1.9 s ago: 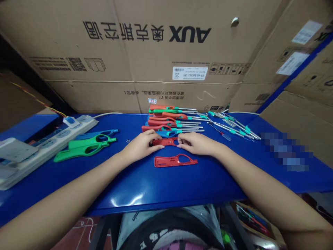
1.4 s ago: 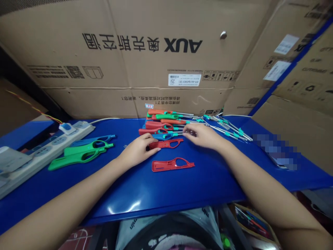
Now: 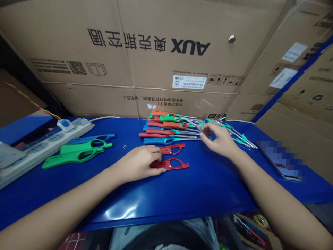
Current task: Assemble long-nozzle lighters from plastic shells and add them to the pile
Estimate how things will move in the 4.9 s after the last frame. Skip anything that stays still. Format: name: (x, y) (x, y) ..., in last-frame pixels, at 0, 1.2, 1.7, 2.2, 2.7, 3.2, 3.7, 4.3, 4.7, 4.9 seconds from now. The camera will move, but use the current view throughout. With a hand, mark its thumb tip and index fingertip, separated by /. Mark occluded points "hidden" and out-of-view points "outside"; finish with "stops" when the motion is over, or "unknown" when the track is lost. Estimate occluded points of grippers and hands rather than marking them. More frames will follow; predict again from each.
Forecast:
metal nozzle tube with teal collar and wires: (207, 128) (186, 150) (190, 154) (190, 158) (190, 158) (189, 157) (189, 158) stops
left hand: (163, 170)/(157, 167) (166, 155)/(169, 145) (164, 156)/(168, 155) (161, 161)/(163, 163) (162, 163)/(163, 165) (162, 158)/(163, 160) (162, 161)/(164, 163) (162, 159)/(164, 161) (166, 161)/(161, 171) (165, 160)/(162, 164)
right hand: (201, 135)/(202, 134) (187, 153)/(182, 153) (189, 157)/(189, 157) (188, 161)/(189, 161) (188, 160)/(189, 159) (188, 157)/(189, 157) (188, 160)/(190, 158) (188, 158)/(187, 160) (189, 158)/(186, 160) (189, 160)/(186, 162)

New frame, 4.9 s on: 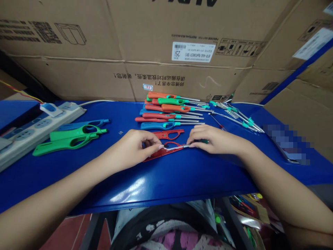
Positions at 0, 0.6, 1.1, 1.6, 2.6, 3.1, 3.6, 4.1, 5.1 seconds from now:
left hand: (163, 146)/(161, 151) (160, 148)/(162, 150) (158, 147)/(160, 148) (159, 148)/(160, 151) (159, 149)/(161, 151) (158, 151)/(160, 151) (159, 153)/(158, 150) (157, 153)/(160, 150) (161, 154)/(163, 151)
right hand: (191, 146)/(187, 148) (189, 146)/(186, 148) (190, 145)/(188, 149) (188, 145)/(192, 151) (179, 152)/(178, 151) (179, 157)/(182, 154) (180, 156)/(182, 154) (180, 156)/(181, 155) (188, 155)/(182, 154)

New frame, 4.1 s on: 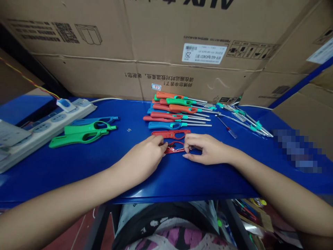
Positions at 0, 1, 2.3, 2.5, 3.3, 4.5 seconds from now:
left hand: (164, 151)/(166, 149) (167, 153)/(169, 150) (170, 155)/(178, 152) stops
right hand: (186, 156)/(188, 154) (194, 155)/(188, 153) (187, 153)/(185, 147) (188, 153)/(187, 149) (186, 152)/(183, 151) (189, 151)/(187, 151)

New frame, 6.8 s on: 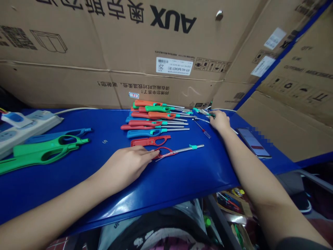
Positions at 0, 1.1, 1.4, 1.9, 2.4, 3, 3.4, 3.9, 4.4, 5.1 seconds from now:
red shell base half: (156, 156) (149, 160) (149, 160) stops
metal nozzle tube with teal collar and wires: (186, 149) (182, 153) (178, 154) (181, 153) (183, 153) (184, 154) (184, 154) (183, 152) stops
teal plastic trigger: hidden (170, 148) (165, 150) (159, 156) (156, 157) stops
left hand: (149, 159)/(159, 154) (149, 162)/(157, 157) (148, 164)/(156, 158) (149, 166)/(156, 159) stops
right hand: (210, 117)/(208, 114) (173, 149)/(173, 148) (169, 150)/(169, 150) (167, 157)/(166, 158) (165, 159)/(165, 161) (166, 159)/(168, 162) (166, 159)/(168, 161) (170, 159)/(168, 163) (169, 158)/(167, 161) (168, 158)/(166, 160)

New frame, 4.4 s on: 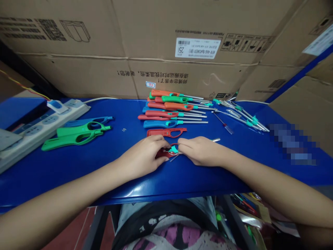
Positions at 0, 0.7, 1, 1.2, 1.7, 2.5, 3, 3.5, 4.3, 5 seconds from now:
red shell base half: (165, 153) (164, 153) (165, 153) (169, 153) (173, 150) (172, 150) (165, 150) (165, 150) (170, 148) (169, 146)
metal nozzle tube with teal collar and wires: (200, 145) (198, 144) (199, 145) (193, 147) (206, 142) (206, 142) (206, 142) (209, 141) (208, 140) (205, 144)
clear gas tank with valve: hidden hidden hidden hidden hidden (220, 99) (174, 134) (161, 130) (165, 137) (167, 137)
left hand: (166, 157)/(171, 150) (166, 156)/(169, 149) (166, 155)/(174, 146) (168, 155)/(177, 144) (170, 155)/(178, 147) (169, 154)/(169, 151) (177, 148)/(181, 137) (169, 131)/(169, 135) (175, 140)/(166, 142) (169, 135)/(168, 142)
right hand: (185, 151)/(182, 153) (183, 150)/(182, 153) (183, 153)/(181, 156) (190, 134)/(190, 139) (247, 118)/(248, 110) (217, 103)/(222, 103) (178, 140)/(182, 139) (178, 162)/(177, 156) (181, 155)/(178, 155) (179, 144)/(176, 145)

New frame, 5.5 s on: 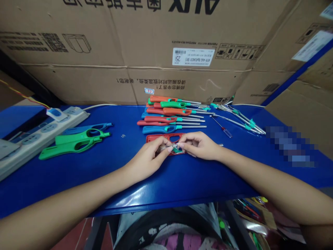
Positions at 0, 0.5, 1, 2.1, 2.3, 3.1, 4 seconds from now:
right hand: (178, 147)/(179, 149) (179, 147)/(180, 149) (180, 144)/(178, 146) (178, 146)/(179, 149) (177, 147)/(181, 150) (176, 149)/(181, 148) (183, 138)/(186, 143)

